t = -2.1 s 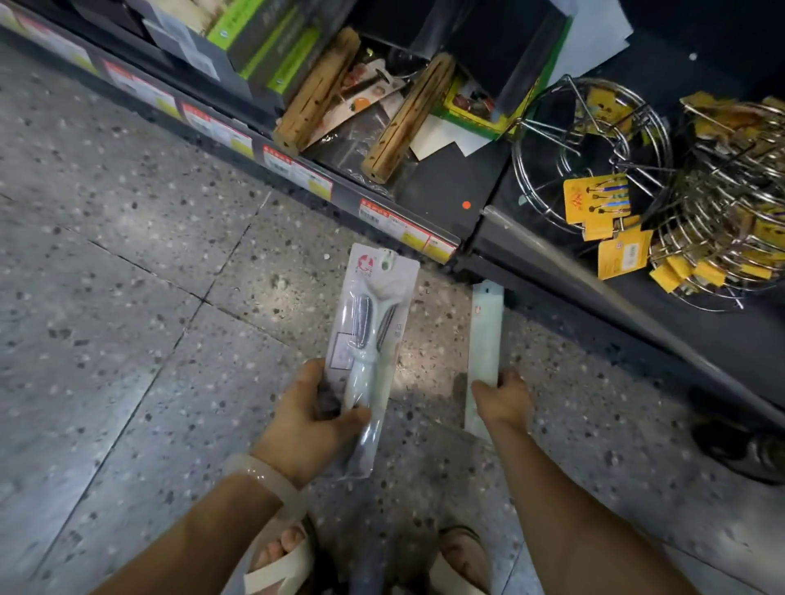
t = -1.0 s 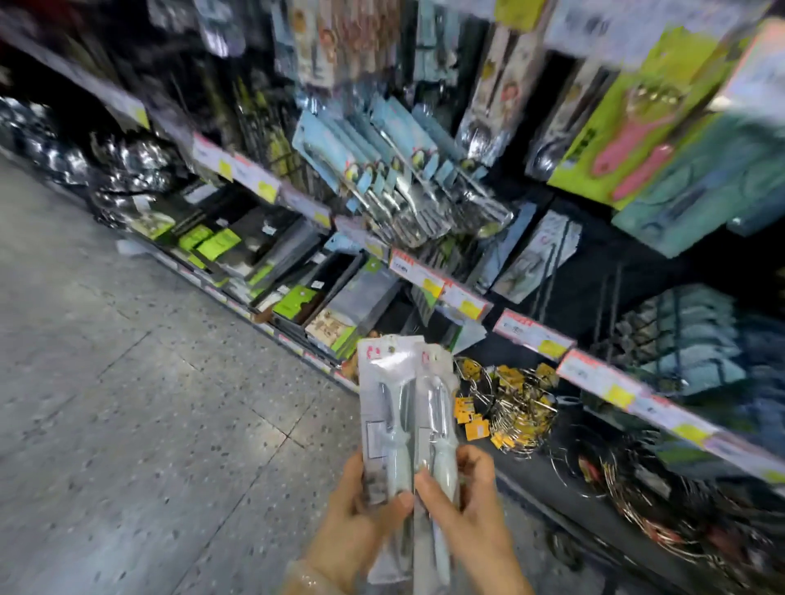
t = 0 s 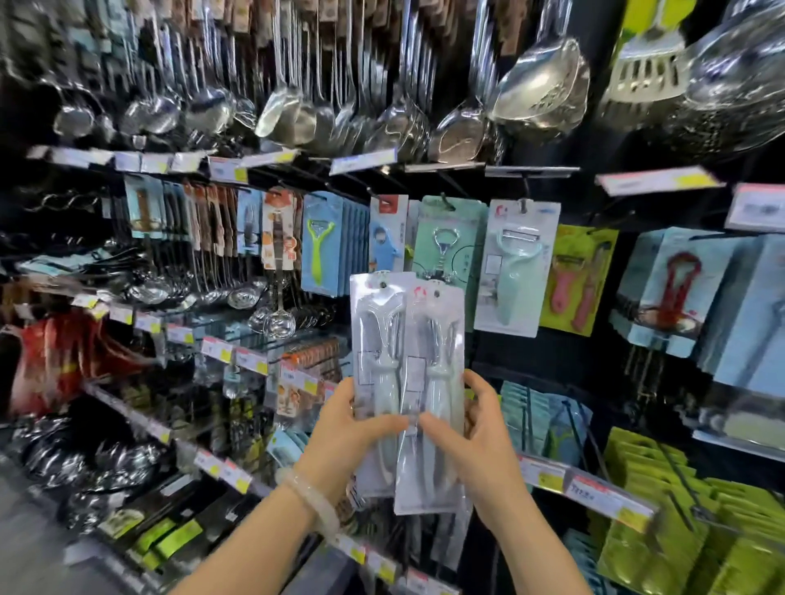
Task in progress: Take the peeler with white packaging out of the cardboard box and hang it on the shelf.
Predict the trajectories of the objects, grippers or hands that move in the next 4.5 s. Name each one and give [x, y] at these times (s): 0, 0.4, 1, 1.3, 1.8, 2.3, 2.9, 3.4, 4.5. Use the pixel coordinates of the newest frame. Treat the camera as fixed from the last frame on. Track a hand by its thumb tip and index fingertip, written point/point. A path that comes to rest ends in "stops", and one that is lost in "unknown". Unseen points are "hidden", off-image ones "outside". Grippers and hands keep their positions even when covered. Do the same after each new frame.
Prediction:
pale peeler in white packaging: [432, 395] [378, 332] [350, 307] [317, 298] [313, 248] [312, 243] [337, 249] hidden hidden
pale peeler in white packaging: [381, 380] [337, 319] [316, 295] [291, 285] [277, 260] [271, 256] [278, 257] [305, 246] [352, 246]
left hand: [410, 426]/[391, 390] [356, 344]/[351, 325] [323, 315]/[313, 281] [298, 301]/[285, 272] [286, 275]/[272, 250] [276, 270]/[266, 245] [287, 270]/[274, 246] [307, 275]/[292, 238] [339, 297]/[340, 273]
right hand: [411, 415]/[454, 362] [362, 347]/[406, 309] [333, 322]/[372, 292] [302, 313]/[334, 282] [297, 262]/[333, 227] [296, 254]/[336, 223] [320, 258]/[358, 232] [296, 253]/[319, 221] [345, 289]/[354, 280]

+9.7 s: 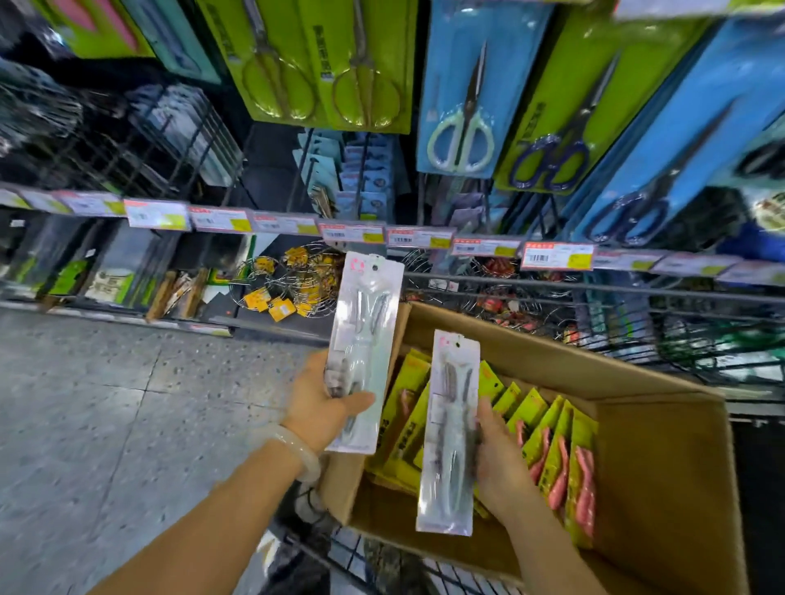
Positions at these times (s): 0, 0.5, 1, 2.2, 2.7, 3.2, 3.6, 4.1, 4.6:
pale peeler in white packaging: [362, 352] [148, 353] outside hidden hidden hidden hidden hidden hidden
pale peeler in white packaging: [450, 432] [234, 364] outside hidden hidden hidden hidden hidden hidden
left hand: [368, 399]/[355, 368] [168, 425]/[148, 366] outside unknown
right hand: [467, 400]/[452, 404] [207, 372]/[231, 312] outside unknown

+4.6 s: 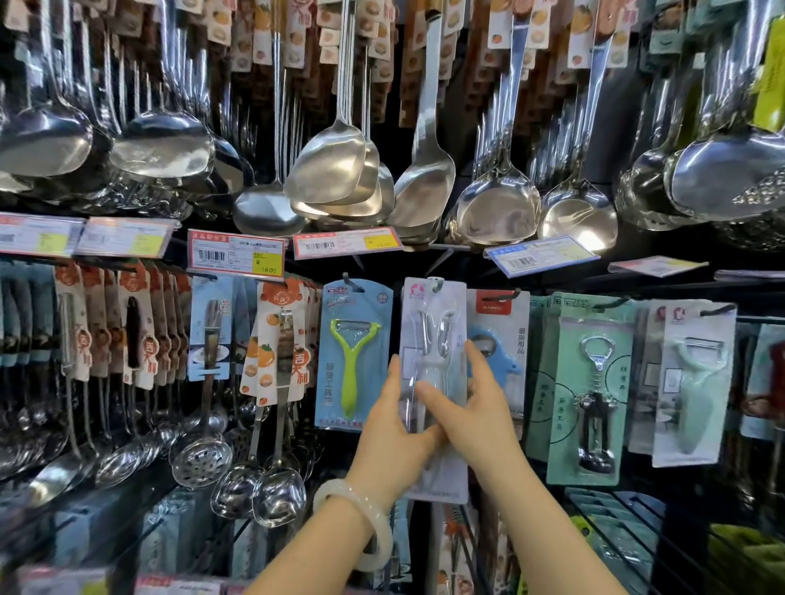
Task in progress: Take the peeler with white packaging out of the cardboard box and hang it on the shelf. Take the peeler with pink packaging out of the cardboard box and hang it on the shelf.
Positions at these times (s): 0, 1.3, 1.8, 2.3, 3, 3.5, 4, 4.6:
left hand: [440, 424]/[398, 353] outside unknown
right hand: [414, 384]/[459, 335] outside unknown

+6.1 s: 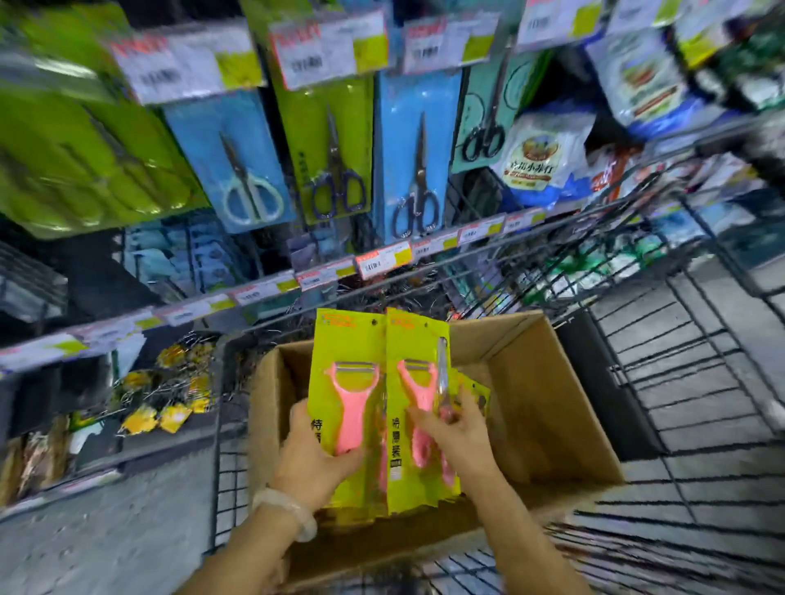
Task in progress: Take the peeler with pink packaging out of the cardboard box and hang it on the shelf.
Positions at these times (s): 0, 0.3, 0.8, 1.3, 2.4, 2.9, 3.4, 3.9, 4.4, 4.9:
pink peeler and knife on yellow-green card: [347, 407] [222, 402] outside hidden hidden hidden hidden hidden hidden hidden
pink peeler and knife on yellow-green card: [420, 407] [318, 405] outside hidden hidden hidden hidden hidden hidden hidden
left hand: [366, 454]/[328, 403] [248, 479]/[181, 400] outside unknown
right hand: [402, 416]/[437, 398] [267, 434]/[351, 356] outside unknown

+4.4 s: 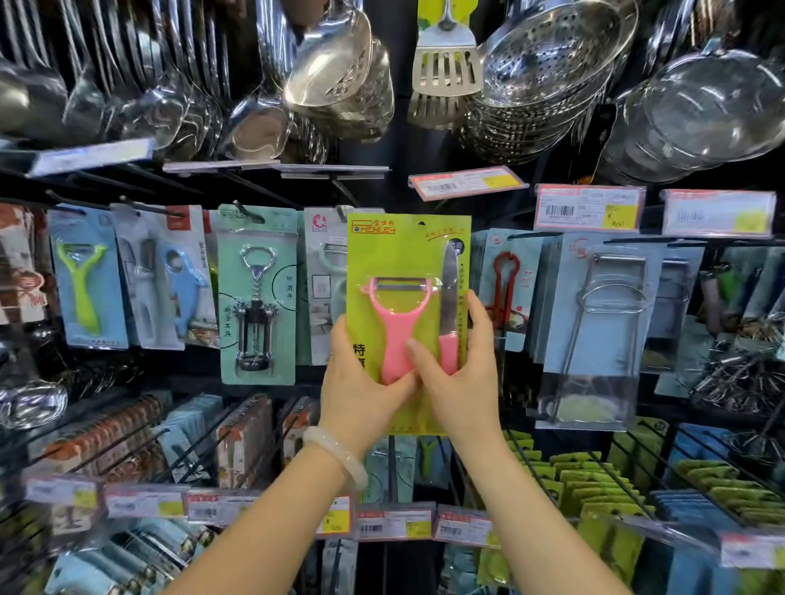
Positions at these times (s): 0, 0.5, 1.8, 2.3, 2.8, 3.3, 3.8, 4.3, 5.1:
pink peeler and knife on yellow-green card: [408, 323] [437, 317] [417, 292] [417, 292] hidden hidden hidden hidden hidden
left hand: [429, 363]/[355, 308] [460, 349]/[382, 295] [453, 426]/[451, 386] outside outside outside outside outside outside
right hand: [408, 342]/[464, 287] [438, 327]/[490, 275] [466, 420]/[468, 370] outside outside outside outside outside outside

